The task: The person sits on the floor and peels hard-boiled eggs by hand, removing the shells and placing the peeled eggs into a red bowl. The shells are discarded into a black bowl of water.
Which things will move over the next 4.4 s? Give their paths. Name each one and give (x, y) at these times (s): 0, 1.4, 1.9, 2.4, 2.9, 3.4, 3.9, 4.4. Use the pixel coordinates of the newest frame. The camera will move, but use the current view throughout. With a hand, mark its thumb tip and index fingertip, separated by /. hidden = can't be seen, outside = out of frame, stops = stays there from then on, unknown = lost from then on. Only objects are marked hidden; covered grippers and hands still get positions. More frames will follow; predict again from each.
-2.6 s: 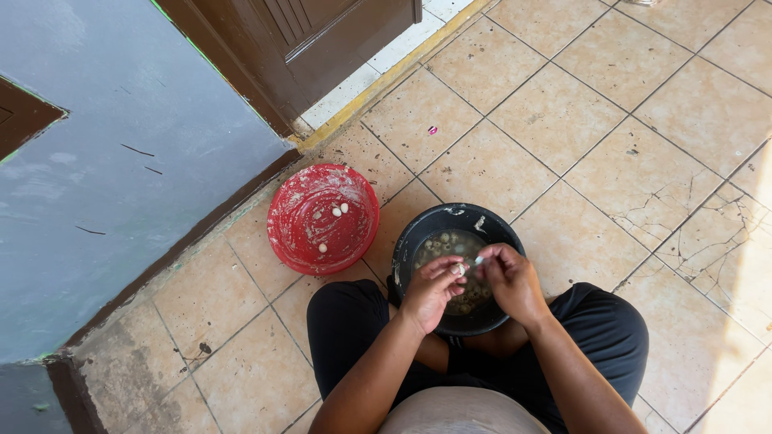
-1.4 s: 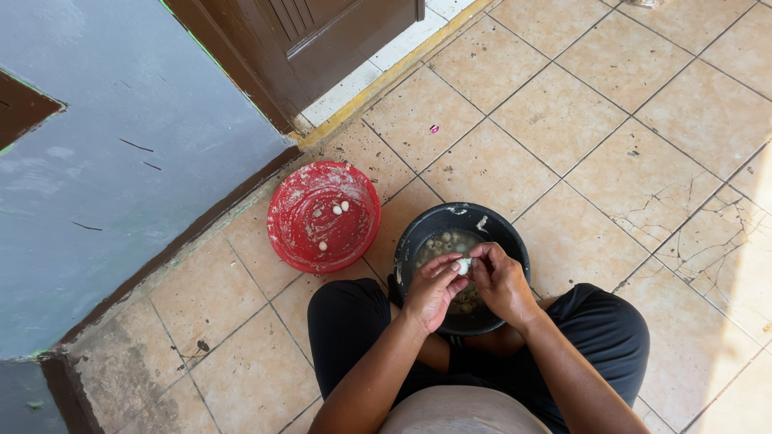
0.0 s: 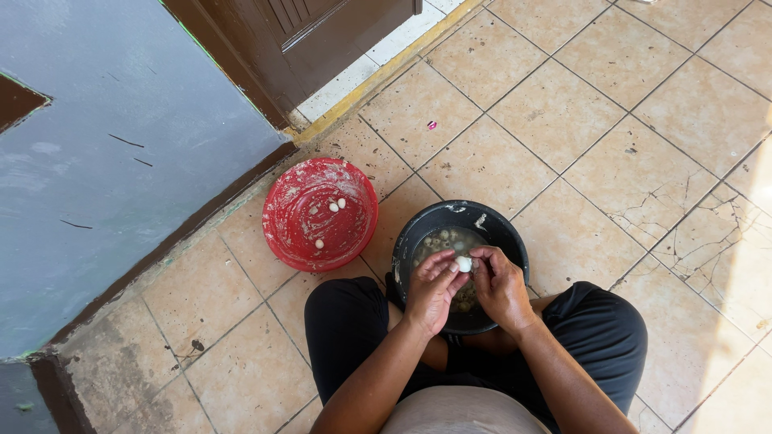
small boiled quail egg: (463, 264) (299, 228) stops
left hand: (455, 266)/(453, 253) (361, 241)/(362, 238) (430, 271)/(437, 273) (446, 273)/(448, 259) (460, 275)/(457, 259) (453, 271)/(460, 259) stops
right hand: (475, 261)/(474, 252) (456, 254)/(450, 244) (450, 288)/(454, 282) (466, 263)/(463, 262) (468, 270)/(468, 260) (477, 267)/(476, 259) (469, 273)/(464, 261) (474, 265)/(469, 260)

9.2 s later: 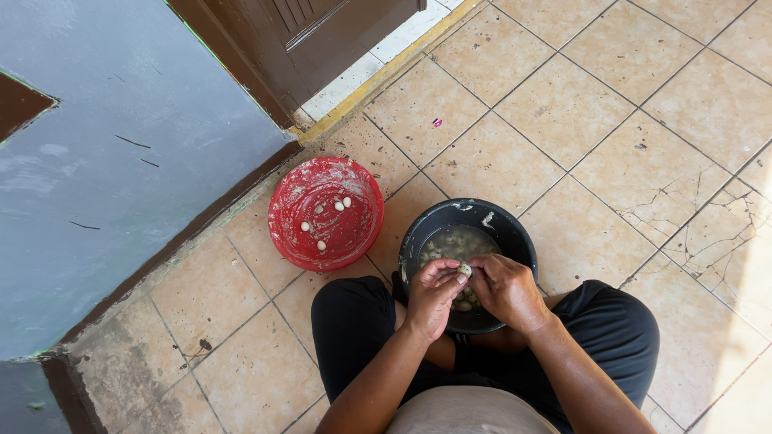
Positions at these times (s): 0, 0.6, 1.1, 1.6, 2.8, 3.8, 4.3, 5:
small boiled quail egg: (464, 270) (462, 270) (465, 273) (461, 267) (462, 269) (452, 277) (442, 277) (439, 273)
left hand: (463, 279)/(457, 266) (454, 271)/(457, 263) (459, 273)/(465, 265) (453, 272)/(456, 258) (457, 272)/(464, 260) (446, 267)/(451, 272) (441, 277)/(447, 263) (439, 275)/(444, 263)
right hand: (471, 271)/(471, 262) (481, 267)/(480, 261) (474, 269)/(469, 258) (481, 267)/(473, 255) (479, 261)/(475, 254) (457, 277)/(456, 267) (485, 247)/(482, 244) (454, 273)/(447, 265)

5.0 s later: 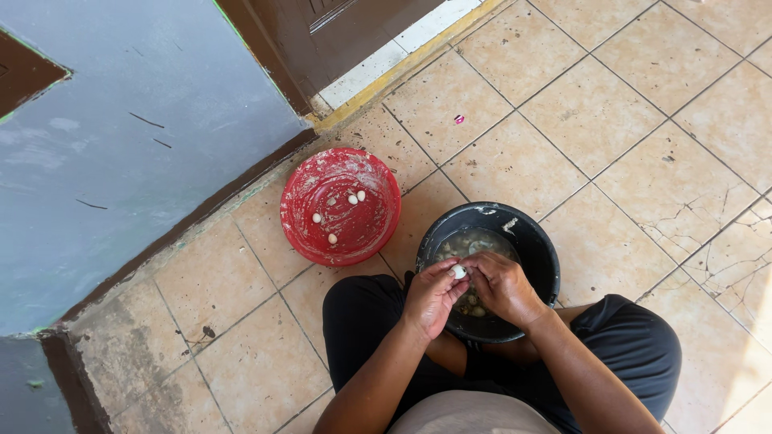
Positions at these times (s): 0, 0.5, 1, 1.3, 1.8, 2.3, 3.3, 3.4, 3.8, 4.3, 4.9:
small boiled quail egg: (458, 271) (465, 272) (383, 240) (346, 216) (329, 210) stops
left hand: (453, 272)/(458, 261) (461, 274)/(464, 261) (374, 235)/(381, 231) (368, 218)/(363, 207) (456, 294)/(457, 263) (469, 253)/(468, 242) (458, 256)/(462, 251) (458, 255)/(463, 251) (453, 253)/(456, 247) (475, 268)/(476, 251) (467, 265)/(470, 250)
right hand: (469, 272)/(463, 263) (472, 273)/(471, 263) (487, 274)/(486, 267) (476, 255)/(461, 241) (496, 282)/(497, 278) (476, 286)/(470, 277) (448, 298)/(443, 292) (448, 304)/(441, 296) (448, 302)/(442, 299) (489, 262)/(475, 253) (486, 269)/(485, 259)

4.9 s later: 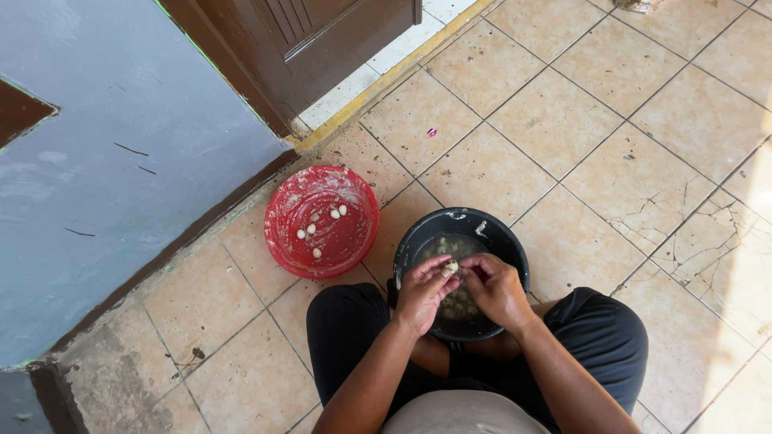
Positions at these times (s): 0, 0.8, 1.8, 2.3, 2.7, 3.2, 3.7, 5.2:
small boiled quail egg: (451, 268) (459, 271) stops
left hand: (448, 271)/(451, 257) (454, 274)/(461, 261) (460, 279)/(463, 268) (456, 279)/(462, 265) (465, 285)/(466, 270) (457, 277)/(463, 261) (464, 281)/(463, 264) (454, 278)/(458, 267)
right hand: (466, 274)/(464, 265) (472, 272)/(471, 265) (469, 274)/(468, 265) (479, 270)/(475, 261) (472, 276)/(473, 269) (487, 268)/(483, 260) (470, 277)/(472, 265) (466, 283)/(463, 269)

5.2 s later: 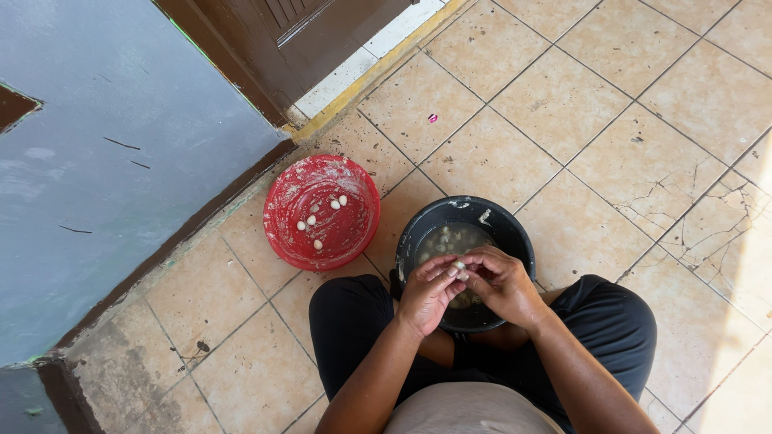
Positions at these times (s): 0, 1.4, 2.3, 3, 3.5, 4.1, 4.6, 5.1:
right hand: (464, 275)/(461, 261) (473, 265)/(472, 256) (467, 269)/(464, 259) (473, 260)/(471, 254) (468, 267)/(466, 258) (475, 260)/(476, 253) (465, 270)/(457, 262) (467, 267)/(466, 261)

